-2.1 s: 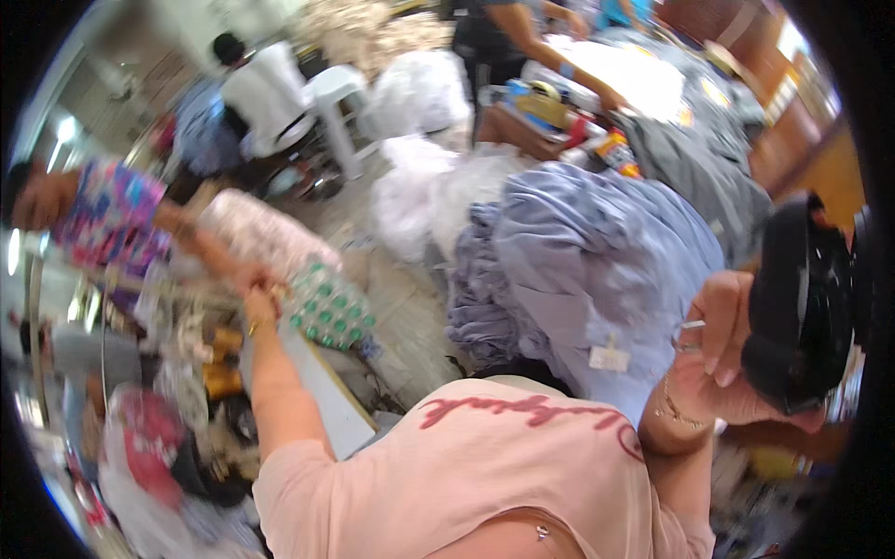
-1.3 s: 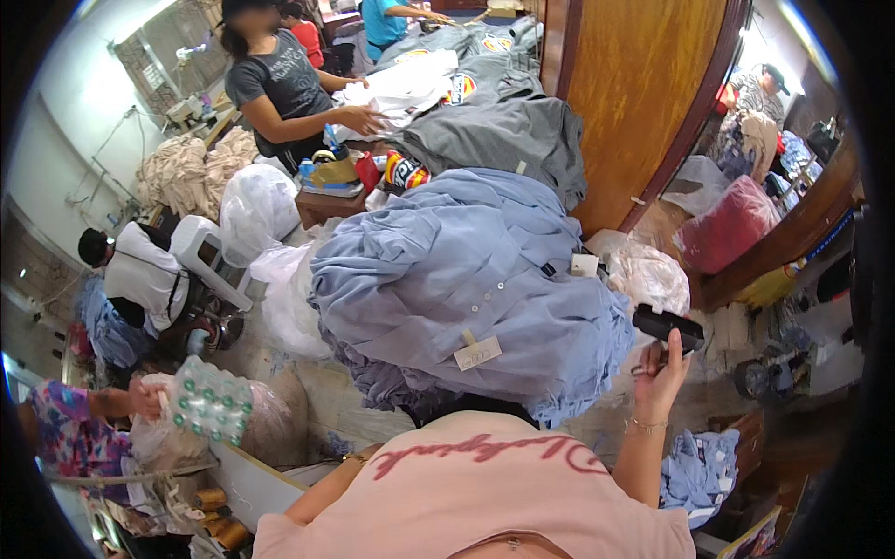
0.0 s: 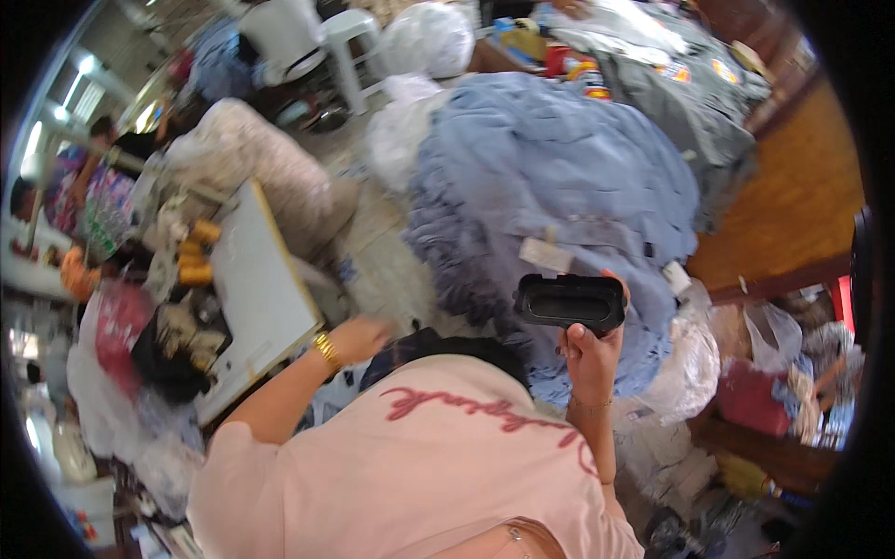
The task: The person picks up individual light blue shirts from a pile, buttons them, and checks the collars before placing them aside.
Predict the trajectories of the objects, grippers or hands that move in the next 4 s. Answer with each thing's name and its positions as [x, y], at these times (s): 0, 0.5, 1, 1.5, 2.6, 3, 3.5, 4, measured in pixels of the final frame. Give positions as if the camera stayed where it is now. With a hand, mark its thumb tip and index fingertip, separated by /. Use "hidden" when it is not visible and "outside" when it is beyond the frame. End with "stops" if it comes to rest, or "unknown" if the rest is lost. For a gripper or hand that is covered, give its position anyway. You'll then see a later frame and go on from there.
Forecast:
black plastic case: [569, 302] [317, 280] [255, 328] [262, 318] hidden hidden hidden hidden
light blue button-up shirt: [573, 189] [573, 189] [573, 189] [573, 189] [573, 189] [573, 189] [573, 189] [588, 218]
left hand: [386, 341]/[390, 327] [328, 306]/[307, 282] [274, 339]/[242, 338] [276, 328]/[255, 319] [379, 347]/[382, 342] [390, 350]/[398, 344] [454, 345]/[479, 331] [584, 112]/[589, 90]
right hand: [574, 327]/[604, 273] [427, 333]/[449, 286] [493, 368]/[506, 355] [416, 372]/[422, 362] [385, 354]/[401, 350] [427, 342]/[428, 339] [571, 294]/[578, 289] [661, 325]/[666, 337]

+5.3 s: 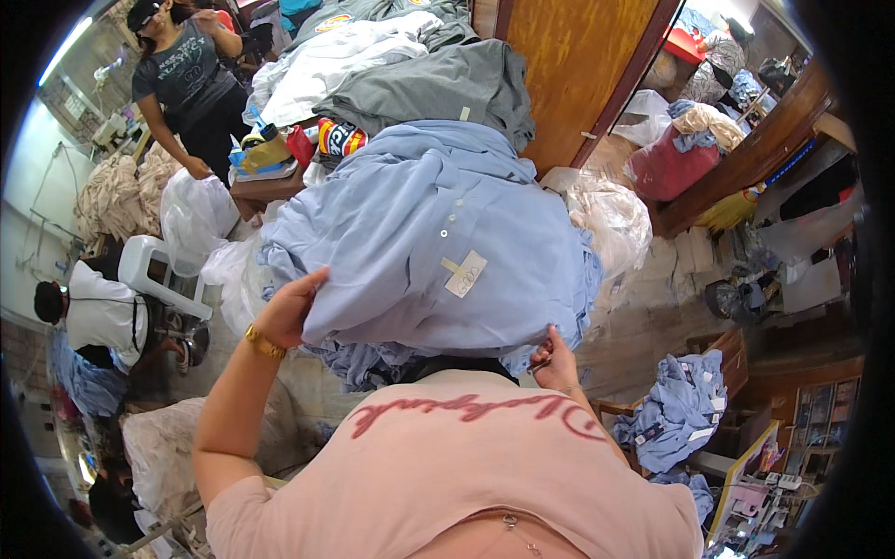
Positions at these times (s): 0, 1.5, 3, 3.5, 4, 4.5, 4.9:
small thread snips: [538, 363] [551, 279] [455, 246] [446, 246] [462, 232] [451, 229] [491, 225]
left hand: [323, 268]/[345, 282] [399, 263]/[403, 250] [430, 243]/[428, 236] [430, 230]/[430, 226] [437, 211]/[442, 209] [440, 205]/[441, 205] [380, 211]/[377, 199]
right hand: [550, 329]/[552, 335] [538, 284]/[542, 262] [460, 251]/[468, 244] [453, 248]/[462, 244] [464, 238]/[464, 230] [455, 233]/[458, 226] [482, 226]/[485, 216]

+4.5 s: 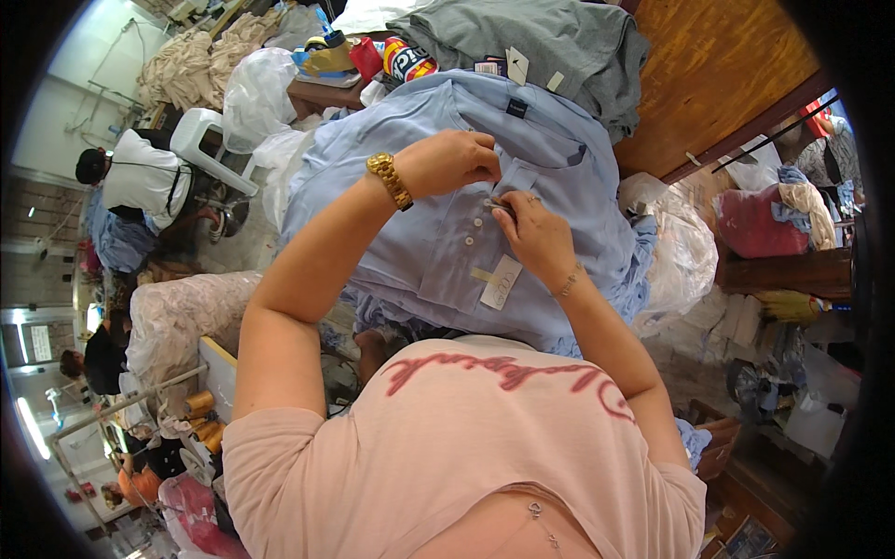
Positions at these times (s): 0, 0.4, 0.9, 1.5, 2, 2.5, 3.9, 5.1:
light blue button-up shirt: [468, 207] [463, 209] [463, 209] [463, 209] [471, 209] [474, 205] [454, 216] [439, 284]
white paper label with tape: [501, 281] [501, 281] [501, 281] [501, 281] [496, 286] [653, 231] [768, 133] [768, 133]
small thread snips: [496, 205] [544, 217] [541, 202] [535, 264] [514, 264] hidden [575, 355] [822, 393]
left hand: [491, 177]/[492, 177] [419, 162]/[419, 148] [270, 203]/[232, 182] [394, 250]/[399, 232] [457, 280]/[475, 252] [448, 286]/[464, 258] [253, 234]/[252, 251] [158, 93]/[155, 63]
right hand: [499, 213]/[507, 205] [533, 214]/[542, 204] [543, 209]/[537, 193] [527, 272]/[528, 257] [495, 273]/[507, 270] [665, 226]/[666, 227] [595, 329]/[588, 332] [819, 361]/[815, 358]

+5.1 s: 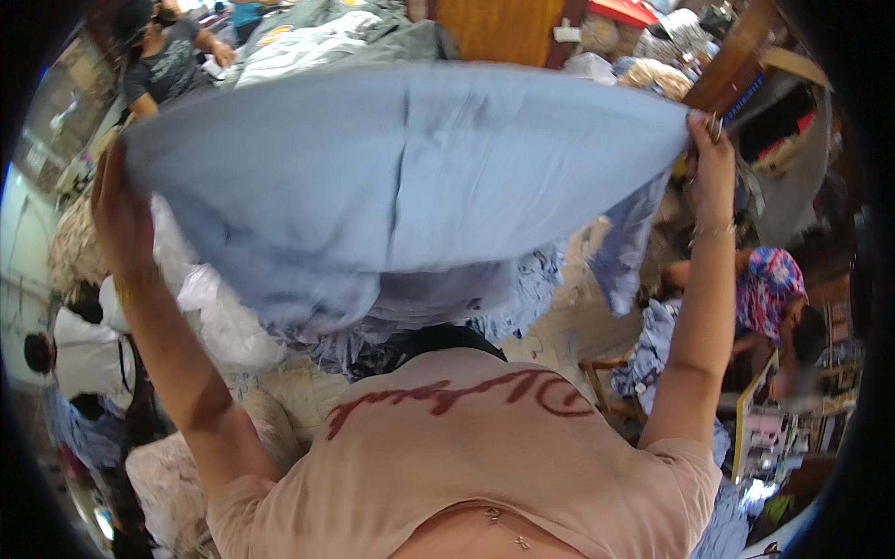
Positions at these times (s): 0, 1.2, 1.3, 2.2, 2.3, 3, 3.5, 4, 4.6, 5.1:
light blue button-up shirt: [413, 175] [576, 185] [597, 237] [565, 181] [561, 187] [550, 176] [556, 191] [566, 185] stops
light blue button-up shirt: hidden hidden hidden [459, 182] [459, 182] [459, 182] [459, 182] [459, 182] [403, 227] [382, 229]
small thread snips: [716, 129] [786, 234] hidden hidden hidden hidden hidden hidden hidden [503, 251]
left hand: [132, 166]/[126, 139] [364, 46]/[365, 31] [489, 86]/[480, 76] [498, 202]/[498, 199] [496, 210]/[493, 207] [475, 152]/[465, 147] [522, 196]/[503, 175] [552, 195]/[536, 173] [272, 253]/[251, 249] [340, 229]/[346, 217]
right hand: [693, 115]/[691, 119] [769, 221]/[768, 216] [748, 221]/[746, 222] [622, 232]/[619, 231] [616, 241]/[614, 241] [572, 213]/[571, 203] [576, 224]/[576, 214] [559, 230]/[555, 214] [495, 220]/[505, 223] [501, 254]/[502, 244]

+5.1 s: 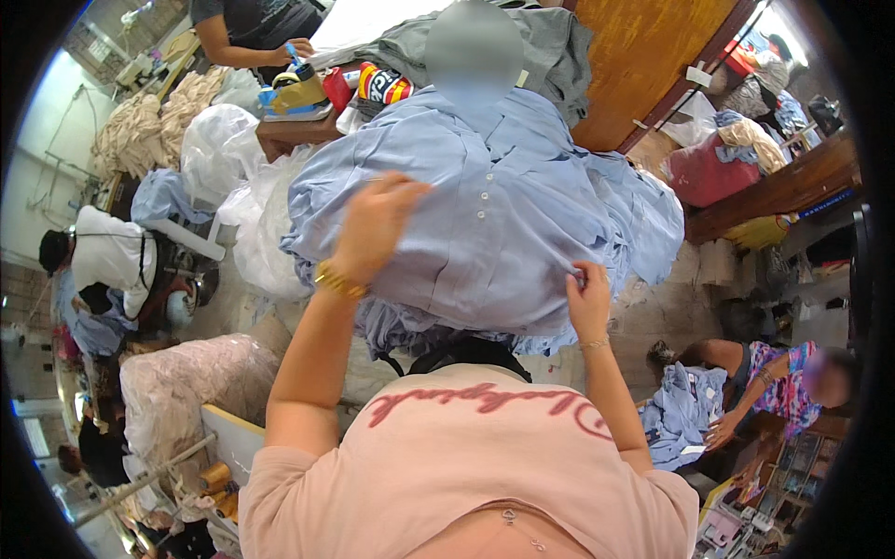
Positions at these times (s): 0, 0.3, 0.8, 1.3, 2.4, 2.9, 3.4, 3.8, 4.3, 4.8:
small thread snips: [576, 274] [514, 268] [500, 207] [518, 223] [492, 217] [518, 204] [494, 179] [521, 202] [509, 192] [503, 183]
left hand: [413, 202]/[424, 190] [475, 192]/[477, 187] [477, 190]/[475, 185] [351, 144]/[336, 129] [462, 155]/[462, 149] [494, 168]/[488, 163] [481, 135]/[477, 139] [388, 117]/[384, 105] [498, 165]/[490, 161] [480, 127]/[479, 126]
right hand: [572, 277]/[577, 267] [510, 270]/[505, 250] [503, 219]/[513, 209] [519, 231]/[524, 222] [500, 223]/[506, 219] [512, 211]/[518, 204] [498, 183]/[505, 180] [516, 207]/[525, 199] [506, 200]/[513, 194] [504, 188]/[516, 184]

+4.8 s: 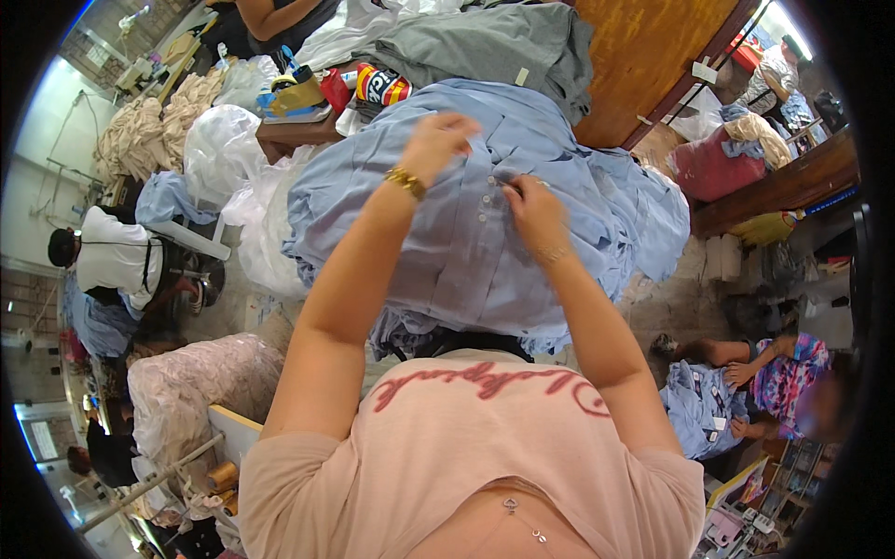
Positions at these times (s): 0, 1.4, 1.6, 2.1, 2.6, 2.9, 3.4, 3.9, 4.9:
light blue button-up shirt: [464, 210] [470, 255] [508, 103] [533, 78] [586, 107] [663, 158] [714, 209] [685, 293] [622, 208]
small thread snips: [503, 184] [716, 260] [736, 261] [782, 264] [817, 268] [835, 270] [825, 298] hidden hidden
left hand: [479, 128]/[477, 126] [237, 187]/[244, 173] outside unknown
right hand: [504, 190]/[517, 185] [688, 260]/[691, 253] [796, 122]/[788, 108] unknown

